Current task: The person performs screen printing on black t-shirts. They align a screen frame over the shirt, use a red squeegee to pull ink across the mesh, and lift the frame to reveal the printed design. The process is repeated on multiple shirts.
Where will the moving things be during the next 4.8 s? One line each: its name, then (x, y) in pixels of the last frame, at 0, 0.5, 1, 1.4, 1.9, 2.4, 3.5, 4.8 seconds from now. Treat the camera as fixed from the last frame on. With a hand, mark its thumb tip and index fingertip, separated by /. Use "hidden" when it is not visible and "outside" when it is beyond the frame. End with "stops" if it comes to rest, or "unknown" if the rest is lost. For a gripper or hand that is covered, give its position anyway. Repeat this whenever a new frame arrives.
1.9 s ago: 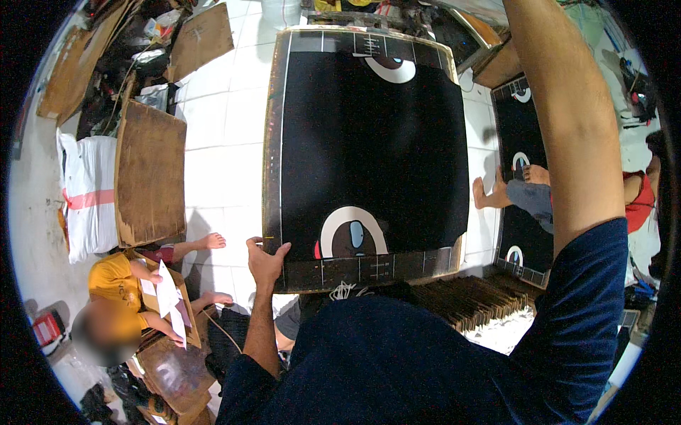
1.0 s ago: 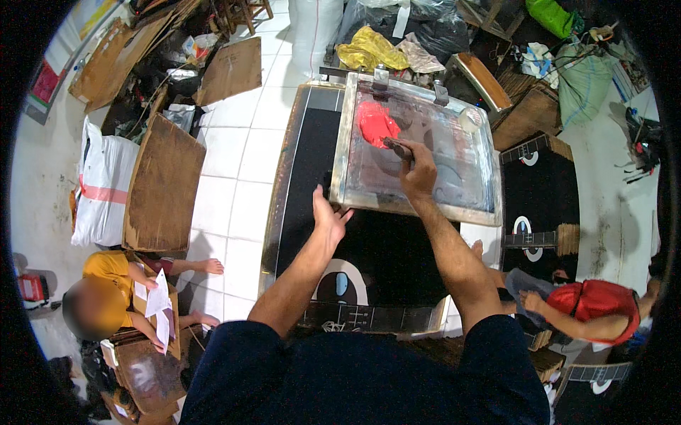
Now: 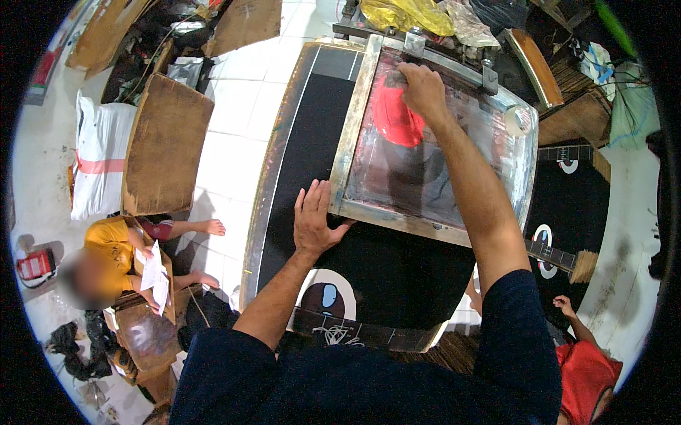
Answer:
wooden screen printing frame: (434, 143) (433, 144) (429, 141) (427, 142) (454, 164) (560, 173) (510, 24) (562, 62)
small red-inked squeegee: (397, 80) (404, 125) (409, 108) (408, 119) (410, 173) (499, 2) hidden hidden
board with black printed shirt: hidden hidden hidden hidden hidden hidden (294, 203) (314, 202)
left hand: (349, 221)/(327, 182) (354, 219)/(325, 177) (349, 218)/(330, 184) (352, 218)/(331, 184) (341, 211)/(328, 186) (245, 147)/(235, 130) (260, 285)/(259, 279) (249, 271)/(223, 263)
right hand: (407, 83)/(400, 72) (413, 129)/(409, 121) (416, 115)/(410, 96) (415, 125)/(412, 110) (411, 197)/(409, 182) (506, 54)/(521, 21) unknown

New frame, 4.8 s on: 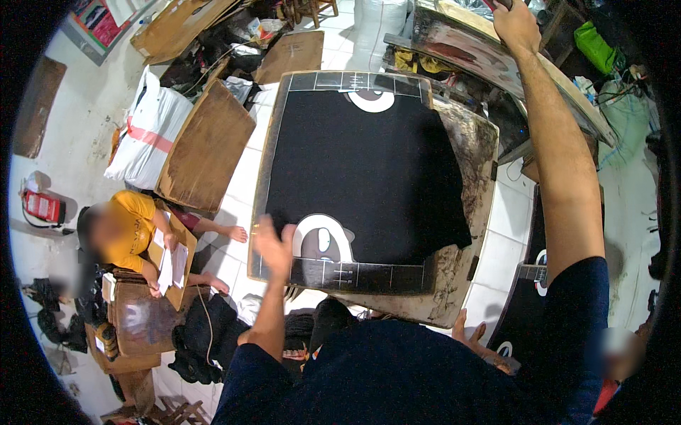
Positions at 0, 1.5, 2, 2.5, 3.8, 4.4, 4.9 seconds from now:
wooden screen printing frame: (511, 66) hidden (518, 79) (453, 141) (441, 141) (440, 138) (454, 149)
small red-inked squeegee: (498, 3) hidden hidden (443, 140) (429, 137) (432, 125) (425, 136)
board with black printed shirt: (356, 181) (399, 206) (400, 198) (395, 207) stops
left hand: (291, 232)/(269, 222) (298, 240)/(282, 239) (314, 211)/(295, 203) (360, 159)/(378, 173) (391, 199)/(371, 162) stops

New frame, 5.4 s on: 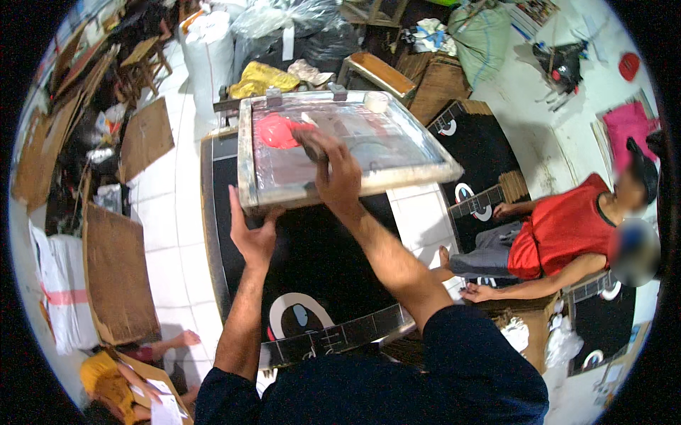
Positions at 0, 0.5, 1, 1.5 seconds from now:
wooden screen printing frame: (340, 147) (356, 92) (329, 64) (306, 63)
small red-inked squeegee: (309, 142) (317, 27) (332, 7) outside
left hand: (276, 209)/(230, 186) (201, 304)/(205, 313) (260, 348)/(262, 346) (249, 355)/(247, 352)
right hand: (316, 156)/(315, 136) (330, 41)/(329, 23) (339, 10)/outside outside

